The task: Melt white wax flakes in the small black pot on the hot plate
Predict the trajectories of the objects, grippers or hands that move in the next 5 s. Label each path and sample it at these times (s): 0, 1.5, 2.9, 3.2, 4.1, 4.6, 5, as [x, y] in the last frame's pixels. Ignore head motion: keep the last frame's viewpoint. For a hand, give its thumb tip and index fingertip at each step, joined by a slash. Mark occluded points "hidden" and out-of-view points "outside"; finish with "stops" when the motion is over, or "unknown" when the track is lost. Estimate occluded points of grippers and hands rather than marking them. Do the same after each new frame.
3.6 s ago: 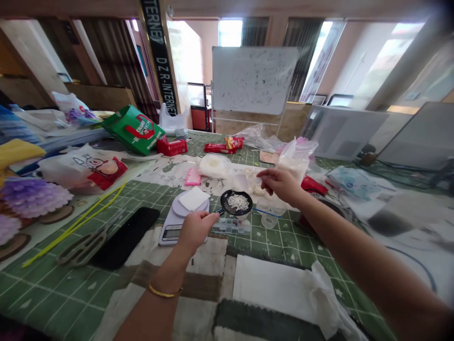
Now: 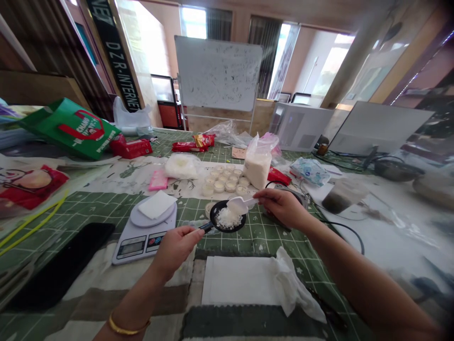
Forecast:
small black pot with wooden handle: [228, 216] [227, 215] [256, 210] [301, 198] [283, 207] stops
small red and grey hot plate: [295, 197] [295, 197] [295, 197] [295, 197] [293, 214] [285, 221] [283, 222]
crumpled white tissue: [294, 287] [294, 287] [277, 270] [277, 280] [282, 288] stops
left hand: [205, 229]/[202, 240] [205, 228]/[200, 239] [235, 219]/[228, 229] [287, 202]/[281, 212] [251, 184]/[267, 194] [243, 202]/[257, 208] [242, 208]/[241, 206]
right hand: [262, 201]/[254, 200] [277, 140]/[277, 139] [277, 276]/[276, 279] [273, 284]/[275, 284] [309, 225]/[309, 209] [309, 234]/[303, 217] [310, 232]/[310, 218]

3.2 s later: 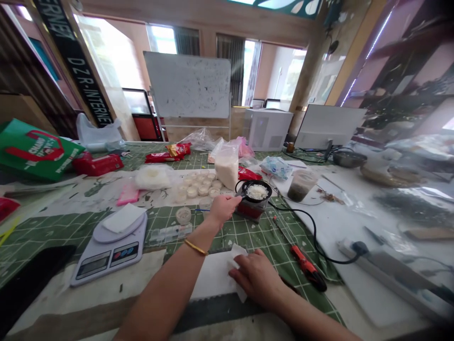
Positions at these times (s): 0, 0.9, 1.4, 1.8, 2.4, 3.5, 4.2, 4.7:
small black pot with wooden handle: [256, 191] [244, 202] stops
blue stirring stick: [203, 210] [203, 210] [206, 210] [208, 210] [211, 210] [238, 220] [257, 206] [257, 203]
small red and grey hot plate: [251, 207] [252, 207] [245, 214] stops
left hand: [242, 196]/[238, 206] [214, 185]/[233, 193] [203, 202]/[222, 206] [205, 208]/[207, 207] [200, 210]/[205, 209] [235, 219]/[235, 213] [209, 265]/[202, 285] [203, 255]/[210, 248]
right hand: [232, 272]/[238, 272] [266, 214]/[269, 201] [265, 222]/[262, 208] [266, 220]/[267, 208] [267, 219]/[272, 209] [256, 245]/[255, 231] [266, 209]/[262, 205] [265, 210]/[262, 205]

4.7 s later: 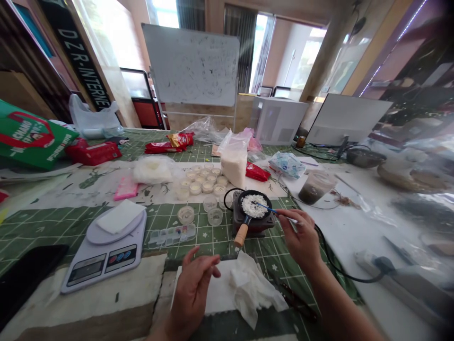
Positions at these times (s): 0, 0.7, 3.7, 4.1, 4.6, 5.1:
blue stirring stick: [272, 210] [275, 213] [274, 211] [278, 214] [271, 208] [280, 203]
left hand: [209, 270]/[218, 262] [210, 278]/[212, 302] unknown
right hand: [282, 219]/[278, 212] [285, 221]/[281, 215] [282, 219]/[275, 214] [283, 217]/[275, 213] [280, 212]/[273, 208] [290, 203]/[284, 203]

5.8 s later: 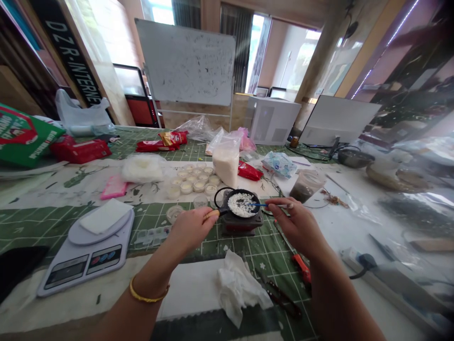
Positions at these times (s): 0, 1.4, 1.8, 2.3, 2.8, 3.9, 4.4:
blue stirring stick: [264, 205] [273, 204] [273, 196] [267, 193] [251, 204] [264, 203] [254, 210]
left hand: [217, 214]/[213, 222] [217, 213]/[216, 210] [217, 212]/[216, 211] [217, 213]/[217, 214] stops
right hand: [270, 208]/[264, 205] [281, 189]/[279, 197] [288, 185]/[283, 190] [271, 195]/[268, 192] [260, 205]/[255, 202] [269, 201]/[266, 201] [265, 210]/[260, 208]

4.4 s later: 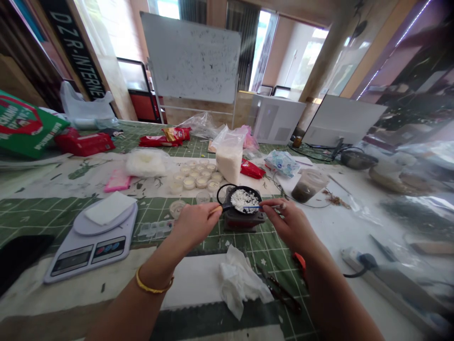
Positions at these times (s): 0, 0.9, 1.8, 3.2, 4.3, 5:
blue stirring stick: [258, 207] [251, 207] [265, 200] [261, 208] [252, 202] [259, 199]

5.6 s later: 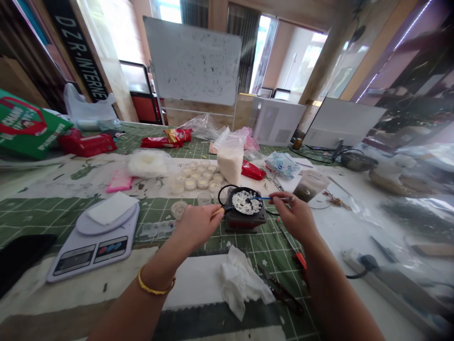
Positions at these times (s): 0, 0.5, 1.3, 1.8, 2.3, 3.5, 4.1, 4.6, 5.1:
blue stirring stick: [265, 198] [269, 191] [273, 202] [267, 209] [265, 204] [263, 198] [266, 194] [267, 198] [268, 206]
left hand: [222, 210]/[221, 214] [223, 210]/[221, 215] [222, 211]/[222, 213] [222, 211]/[221, 214] [222, 211]/[221, 216] [223, 211]/[221, 215] [223, 210]/[221, 215] [161, 172]/[181, 174] [219, 211]/[214, 211]
right hand: [272, 198]/[268, 196] [278, 191]/[274, 189] [284, 200]/[280, 199] [278, 205]/[273, 204] [272, 207]/[265, 203] [272, 199]/[267, 196] [272, 198]/[266, 193] [276, 200]/[270, 197] [275, 205]/[269, 203]

